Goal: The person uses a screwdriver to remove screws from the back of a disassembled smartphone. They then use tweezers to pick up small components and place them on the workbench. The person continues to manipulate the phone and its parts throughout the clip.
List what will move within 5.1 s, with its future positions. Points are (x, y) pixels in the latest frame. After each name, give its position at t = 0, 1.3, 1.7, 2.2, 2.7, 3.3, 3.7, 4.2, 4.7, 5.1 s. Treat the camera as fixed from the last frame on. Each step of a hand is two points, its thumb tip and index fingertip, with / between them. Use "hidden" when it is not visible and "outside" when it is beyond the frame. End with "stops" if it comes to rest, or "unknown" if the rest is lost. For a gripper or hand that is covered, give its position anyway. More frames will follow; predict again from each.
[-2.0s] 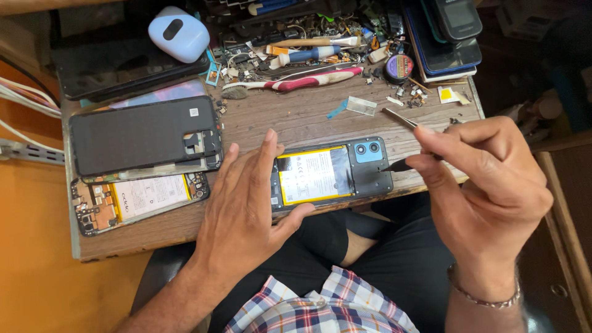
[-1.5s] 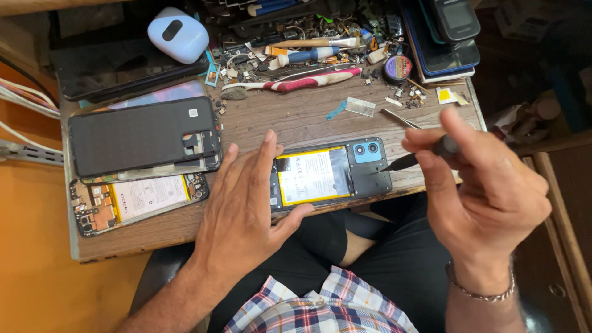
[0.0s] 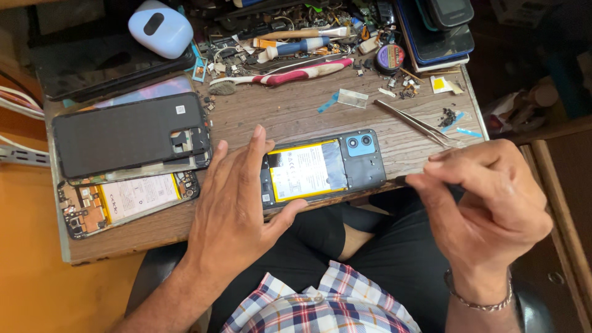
black precision screwdriver: (418, 178) (415, 176) (415, 177) (422, 176) (426, 174) (423, 176) (419, 179) (421, 175) (421, 175) (434, 174)
right hand: (410, 169)/(434, 156) (408, 176)/(426, 143) (412, 169)/(434, 145) (399, 172)/(427, 139) (431, 174)/(439, 140) (428, 175)/(437, 137) (424, 175)/(429, 138) (426, 179)/(442, 128) (405, 179)/(432, 131) (437, 167)/(475, 125)

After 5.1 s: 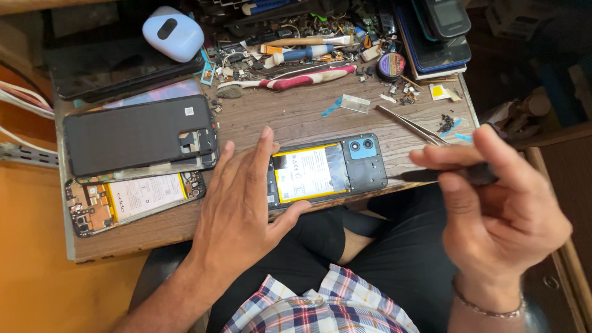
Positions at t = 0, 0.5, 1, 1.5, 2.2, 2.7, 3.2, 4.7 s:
black precision screwdriver: (438, 175) (402, 179) (391, 182) (389, 180) (387, 183) (386, 179) (390, 172) (383, 176)
right hand: (441, 168)/(477, 128) (405, 173)/(432, 132) (387, 175)/(399, 132) (365, 178)/(372, 146) (360, 178)/(371, 152) (386, 182)/(377, 152) (403, 168)/(401, 126) (379, 172)/(384, 132)

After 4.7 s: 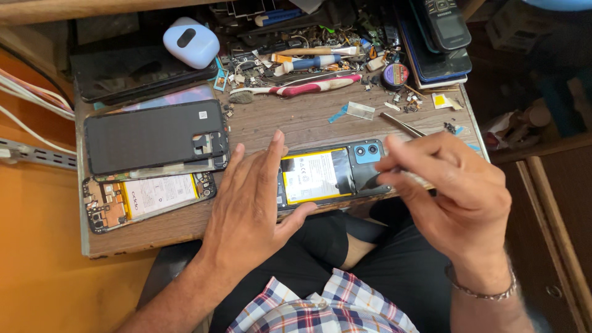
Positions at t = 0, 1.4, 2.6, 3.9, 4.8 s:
black precision screwdriver: (388, 177) (453, 184) hidden (485, 178) hidden
right hand: (385, 174)/(390, 135) (360, 197)/(368, 188) (393, 196)/(401, 178) (394, 189)/(395, 176) (320, 95)/(327, 95)

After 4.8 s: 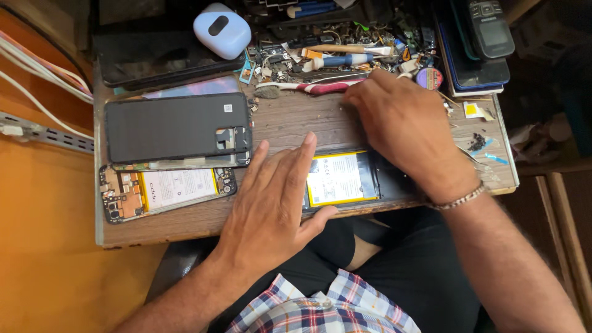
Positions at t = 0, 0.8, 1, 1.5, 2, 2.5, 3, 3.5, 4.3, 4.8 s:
black precision screwdriver: hidden (478, 138) hidden hidden hidden hidden hidden hidden (540, 168) (531, 155)
left hand: (332, 215)/(306, 137) (330, 212)/(307, 135) (330, 212)/(307, 134) (331, 212)/(307, 134) (332, 214)/(308, 132) (320, 195)/(308, 145) (297, 167)/(293, 152) (333, 234)/(312, 158) stops
right hand: (351, 99)/(357, 98) (408, 177)/(422, 170) (410, 174)/(421, 166) (348, 103)/(359, 98) (392, 168)/(396, 152) (391, 179)/(396, 166) (369, 159)/(379, 155) (400, 149)/(394, 134) (423, 185)/(436, 174) (416, 186)/(432, 168)

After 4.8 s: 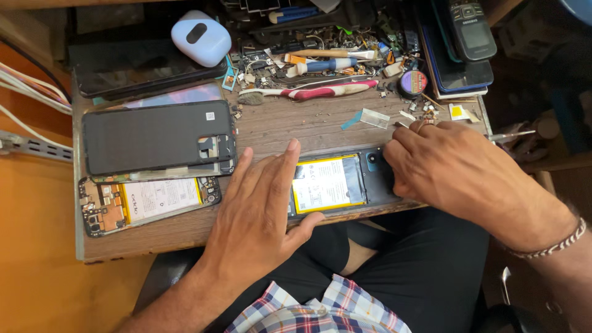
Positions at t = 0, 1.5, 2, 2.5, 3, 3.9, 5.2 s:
black precision screwdriver: (500, 138) (479, 96) (511, 123) (494, 124) (491, 121) (486, 116) (486, 110)
right hand: (395, 174)/(409, 155) (366, 108)/(374, 98) (398, 150)/(400, 141) (392, 158)/(408, 144) (355, 121)/(364, 112) (385, 152)/(392, 142) (374, 159)/(375, 138)

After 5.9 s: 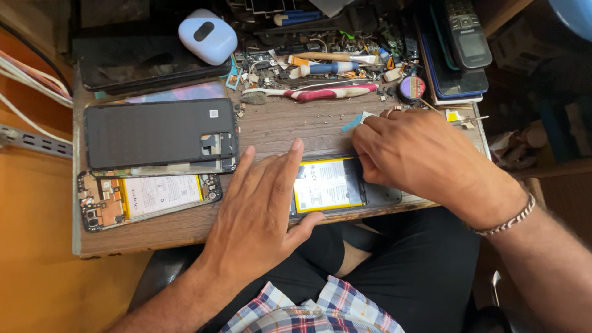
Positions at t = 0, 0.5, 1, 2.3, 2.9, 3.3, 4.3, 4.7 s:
black precision screwdriver: (461, 122) hidden hidden (436, 70) (402, 96) (387, 272) (402, 252) (410, 239)
blue tape strip: (352, 123) (352, 123) (352, 123) hidden (369, 111) hidden hidden hidden
clear plastic film piece: (368, 117) hidden hidden hidden (369, 119) (381, 121) stops
left hand: (317, 221)/(294, 144) (318, 220)/(295, 143) (318, 219)/(293, 141) (319, 218)/(298, 140) (318, 221)/(297, 142) (319, 222)/(298, 146) (324, 226)/(313, 139) (313, 240)/(291, 143)
right hand: (367, 162)/(376, 148) (353, 114)/(358, 103) (366, 128)/(368, 108) (367, 131)/(368, 125) (376, 106)/(380, 96) (382, 286)/(380, 279) (393, 218)/(373, 204) (449, 229)/(425, 209)

